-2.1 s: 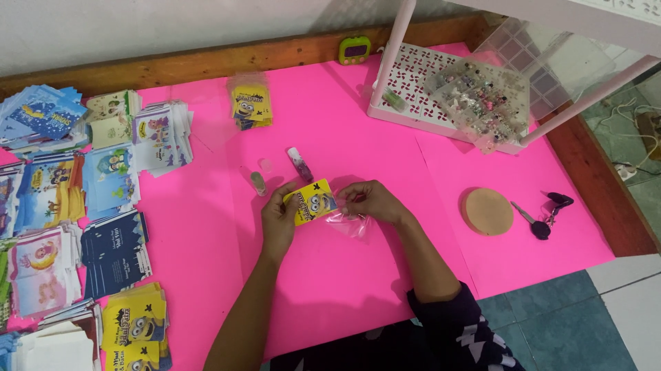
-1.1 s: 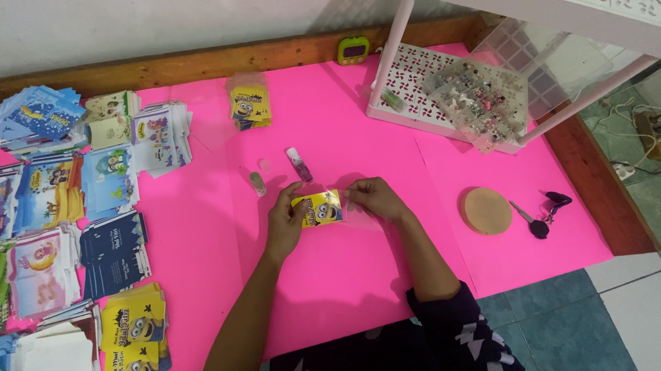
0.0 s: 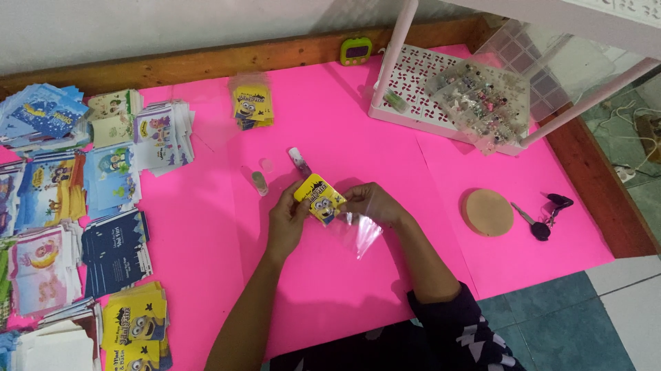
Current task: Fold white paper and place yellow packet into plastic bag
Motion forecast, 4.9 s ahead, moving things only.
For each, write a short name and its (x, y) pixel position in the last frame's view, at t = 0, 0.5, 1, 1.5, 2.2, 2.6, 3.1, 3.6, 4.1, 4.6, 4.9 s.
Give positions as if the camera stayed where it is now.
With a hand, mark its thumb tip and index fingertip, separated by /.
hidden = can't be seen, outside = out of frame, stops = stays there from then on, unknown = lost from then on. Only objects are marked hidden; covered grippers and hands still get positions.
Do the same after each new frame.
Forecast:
yellow Minion packet: (320, 199) (322, 203) (328, 209) (328, 209) (337, 215) (331, 226) (332, 241) (331, 243) (330, 224) (323, 207) (326, 196)
clear plastic bag: (355, 230) (349, 236) (343, 229) (340, 225) (342, 224) (332, 228) (331, 234) (330, 235) (329, 217) (322, 199) (326, 187)
left hand: (307, 202)/(300, 181) (308, 203)/(306, 185) (306, 202)/(313, 193) (302, 199)/(306, 192) (316, 206)/(316, 200) (314, 204)/(313, 202) (313, 204)/(312, 202) (310, 204)/(310, 201) (317, 209)/(308, 187) (310, 202)/(298, 181) (311, 205)/(302, 183)
right hand: (339, 209)/(337, 202) (337, 216)/(337, 210) (335, 211)/(335, 206) (333, 206)/(331, 200) (334, 205)/(328, 188) (328, 208)/(323, 198) (328, 208)/(327, 214) (326, 218)/(326, 217) (331, 209)/(328, 187) (335, 203)/(333, 187) (339, 192)/(339, 180)

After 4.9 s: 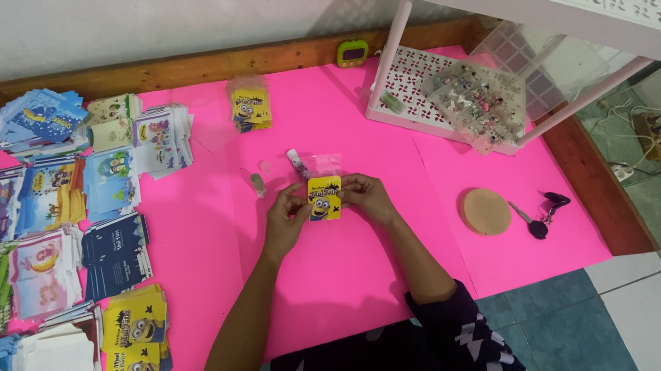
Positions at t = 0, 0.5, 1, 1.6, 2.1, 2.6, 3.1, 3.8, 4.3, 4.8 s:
yellow Minion packet: (324, 198) (321, 210) (323, 222) (323, 222) (320, 215) (321, 195) (320, 143) (269, 104) (259, 105) (253, 106)
clear plastic bag: (324, 189) (319, 201) (321, 214) (321, 215) (318, 207) (320, 185) (322, 133) (268, 96) (259, 99) (254, 100)
left hand: (309, 207)/(300, 185) (307, 206)/(305, 192) (306, 208)/(308, 197) (306, 209)/(306, 205) (302, 204)/(296, 190) (307, 204)/(296, 183) (310, 206)/(311, 198) (312, 205)/(317, 200) stops
right hand: (337, 194)/(337, 182) (331, 209)/(327, 195) (333, 218)/(324, 206) (332, 218)/(323, 207) (335, 220)/(328, 207) (334, 202)/(333, 196) (330, 156)/(333, 152) (284, 114)/(286, 108) (270, 112)/(271, 105) (268, 120)/(264, 111)

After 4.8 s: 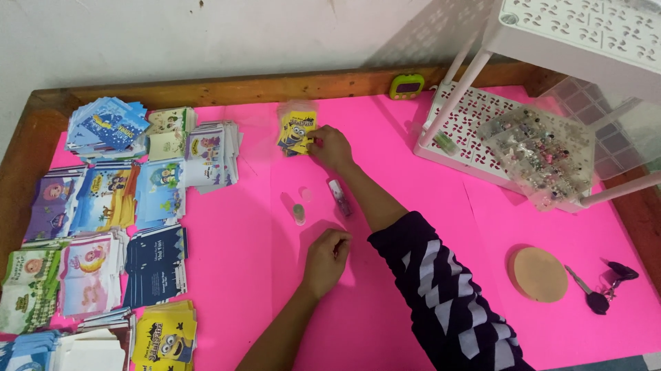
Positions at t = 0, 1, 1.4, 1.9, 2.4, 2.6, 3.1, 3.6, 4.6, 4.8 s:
yellow Minion packet: (297, 131) (297, 133) (295, 128) (296, 128) (296, 127) (297, 129) (303, 156) stops
clear plastic bag: (299, 126) (297, 125) (294, 121) (297, 121) (295, 121) (297, 122) (302, 151) stops
unfolded paper envelope, yellow with white back: (165, 348) (165, 348) (165, 348) (165, 348) (165, 348) (165, 348) (165, 348) (164, 346) (161, 362) (161, 365)
left hand: (345, 242)/(351, 239) (346, 241)/(353, 237) (346, 242)/(353, 238) (346, 243)/(353, 237) (346, 245)/(353, 237) (348, 245)/(354, 236) (331, 244)/(328, 242) (346, 248)/(353, 242) stops
right hand: (310, 146)/(307, 136) (301, 153)/(296, 130) (271, 143)/(310, 107) (275, 147)/(298, 123) (277, 143)/(301, 119) (285, 139)/(315, 113) (284, 265)/(282, 257) outside/(167, 363) (182, 351)/(193, 351) (179, 353)/(190, 357)

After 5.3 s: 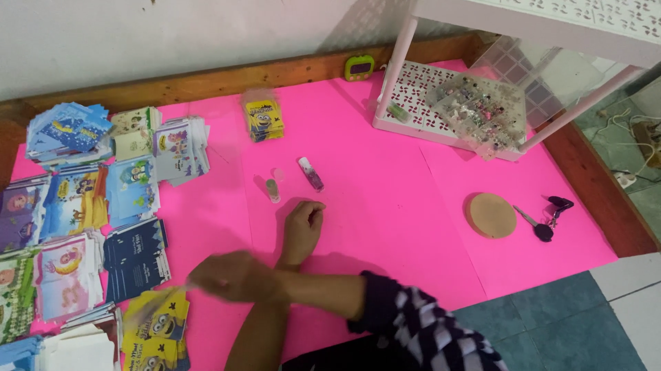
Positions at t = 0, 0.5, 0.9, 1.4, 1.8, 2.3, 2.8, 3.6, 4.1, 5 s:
unfolded paper envelope, yellow with white back: (155, 307) (332, 189) (330, 194) (327, 197) (327, 215) (331, 205) stops
green and white glue stick: (273, 191) (273, 191) (273, 191) (265, 193) (264, 193) (276, 198) (296, 207) (310, 216) (310, 216) (301, 203)
left hand: (319, 212)/(324, 208) (298, 205)/(302, 196) (266, 204)/(257, 201) (274, 198)/(259, 197) (270, 197)/(263, 190) (284, 201)/(272, 195) (302, 209)/(287, 188) (317, 224)/(314, 207) (315, 222)/(315, 207) (307, 208)/(305, 193)
right hand: (203, 283)/(192, 277) (349, 190)/(350, 178) (346, 197)/(347, 182) (336, 211)/(335, 198) (325, 222)/(330, 208) (324, 220)/(321, 207) (326, 225)/(322, 206) (325, 231)/(322, 208) stops

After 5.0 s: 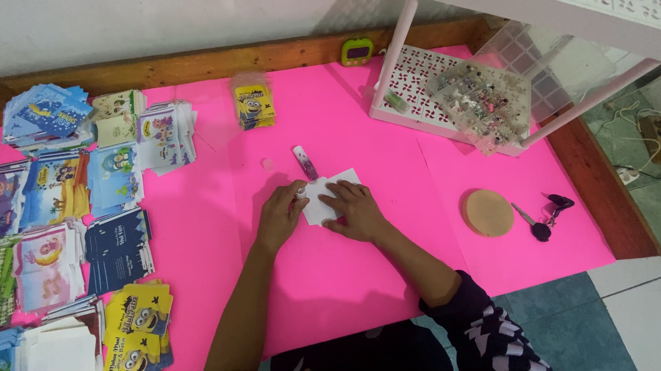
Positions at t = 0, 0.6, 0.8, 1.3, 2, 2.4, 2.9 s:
green and white glue stick: (301, 193) (297, 186) (296, 186) (296, 185) (334, 207) (337, 209) hidden
left hand: (307, 198)/(305, 183) (303, 192)/(300, 177) (302, 191)/(299, 176) (300, 190)/(298, 176) (338, 213)/(340, 197) (340, 215)/(344, 200) (335, 216)/(340, 204)
right hand: (325, 223)/(320, 198) (325, 224)/(321, 199) (325, 224)/(322, 198) (343, 202)/(325, 189) (348, 201)/(333, 186) stops

